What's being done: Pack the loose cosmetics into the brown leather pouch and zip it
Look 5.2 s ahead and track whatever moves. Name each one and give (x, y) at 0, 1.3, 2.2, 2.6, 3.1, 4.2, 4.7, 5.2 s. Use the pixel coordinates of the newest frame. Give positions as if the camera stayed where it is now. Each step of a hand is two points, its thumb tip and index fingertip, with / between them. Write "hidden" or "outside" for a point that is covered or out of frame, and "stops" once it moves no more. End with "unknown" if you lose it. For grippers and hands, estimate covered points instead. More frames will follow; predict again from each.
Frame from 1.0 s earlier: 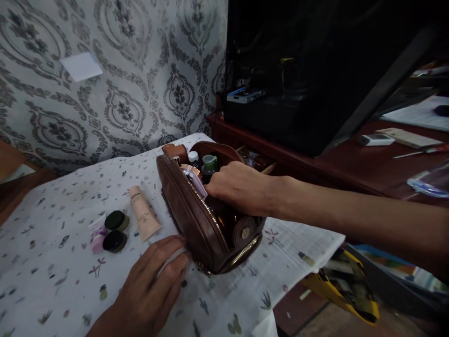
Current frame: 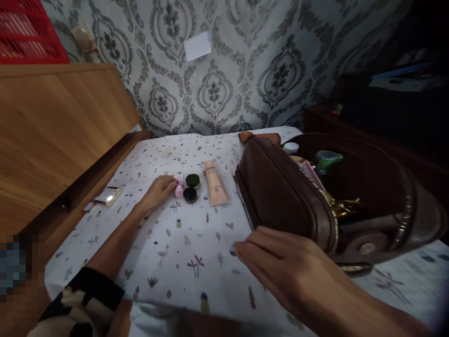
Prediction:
green-lidded cream jar: (193, 182) (193, 182) (204, 191) (202, 193) (201, 189) (208, 199) (205, 205) (331, 202)
small black-lidded jar: (190, 195) (188, 199) (195, 198) (197, 198) (199, 203) stops
left hand: (177, 180)/(179, 184) (195, 199)/(192, 191) (203, 197)/(204, 184) (209, 198)/(205, 186) (203, 186)/(201, 179) (213, 204)/(218, 191) (205, 209)/(208, 185) (280, 248)/(270, 191)

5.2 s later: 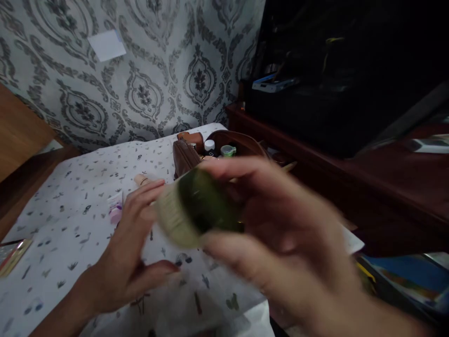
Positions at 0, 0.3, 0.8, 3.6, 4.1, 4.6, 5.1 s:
green-lidded cream jar: (193, 208) (250, 177) hidden (244, 202) stops
small black-lidded jar: (130, 225) (130, 225) (130, 225) (138, 239) (142, 267) (157, 271) (257, 219)
left hand: (179, 260)/(177, 197) (242, 245)/(245, 221) (229, 245)/(248, 233) (146, 244)/(143, 218) (140, 278)/(144, 240) (142, 278)/(148, 245) (208, 239)/(217, 196)
right hand: (182, 231)/(196, 173) (247, 182)/(245, 159) (248, 213)/(244, 207) (200, 299)/(182, 308) (157, 279)/(144, 256) (155, 299)/(144, 249) (259, 229)/(246, 181)

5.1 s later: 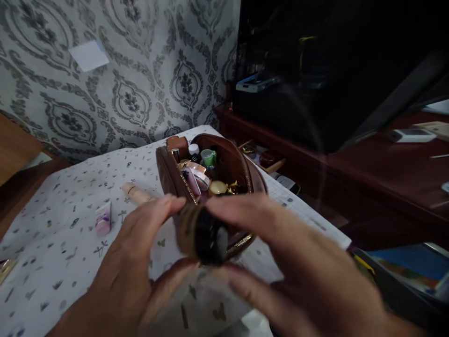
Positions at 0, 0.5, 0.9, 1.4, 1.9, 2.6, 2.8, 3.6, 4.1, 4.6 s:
small black-lidded jar: (201, 235) (214, 199) (218, 206) hidden hidden hidden hidden (202, 206) stops
round rose-gold compact: (196, 171) (196, 171) (196, 171) (197, 169) (196, 167) (196, 167) (190, 168) (198, 161) (191, 153) (180, 156)
left hand: (179, 252)/(181, 207) (177, 237)/(200, 220) (188, 223)/(203, 212) (187, 185)/(200, 177) (190, 175)/(198, 172) (186, 176)/(192, 180) (186, 175)/(187, 185) (183, 155)/(183, 161) (179, 151)/(174, 164) (178, 152)/(171, 163)
right hand: (215, 242)/(202, 192) (219, 212)/(208, 197) (224, 214)/(218, 206) (208, 207)/(202, 194) (203, 203)/(194, 197) (203, 178)/(207, 183) (200, 174)/(198, 171) (202, 157)/(203, 159) (198, 146)/(195, 147) (179, 151)/(176, 146)

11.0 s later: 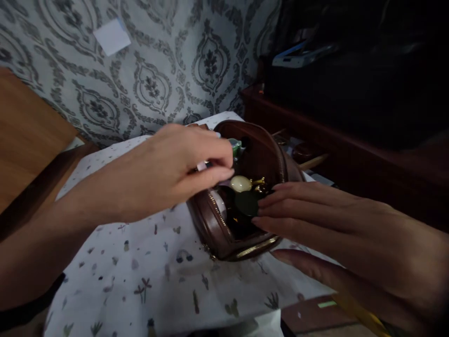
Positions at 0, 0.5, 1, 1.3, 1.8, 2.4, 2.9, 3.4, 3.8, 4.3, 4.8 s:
small pink and purple tube: hidden (126, 205) (135, 201) (137, 218) (143, 221) (133, 222) (124, 237) hidden (284, 200) (242, 220) (235, 221)

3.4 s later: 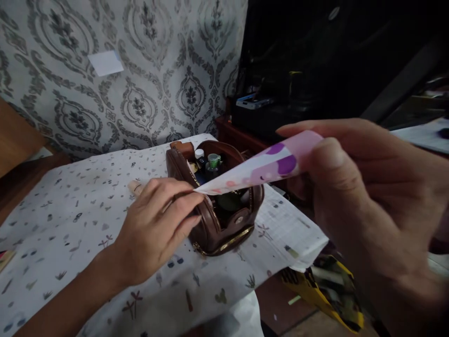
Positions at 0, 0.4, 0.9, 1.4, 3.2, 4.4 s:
small pink and purple tube: (267, 164) (254, 187) (228, 209) (224, 210) hidden (221, 210)
gold rectangular compact: (5, 259) hidden hidden hidden (6, 253) (49, 235)
left hand: (194, 210)/(202, 199) (197, 218)/(216, 204) (196, 219)/(215, 205) (195, 220)/(215, 203) (28, 236)/outside (12, 234)/(21, 234)
right hand: (296, 145)/(272, 137) (261, 178)/(252, 180) (224, 210)/(226, 211) (230, 209)/(229, 221) (143, 269)/(147, 287) (142, 274)/(154, 288)

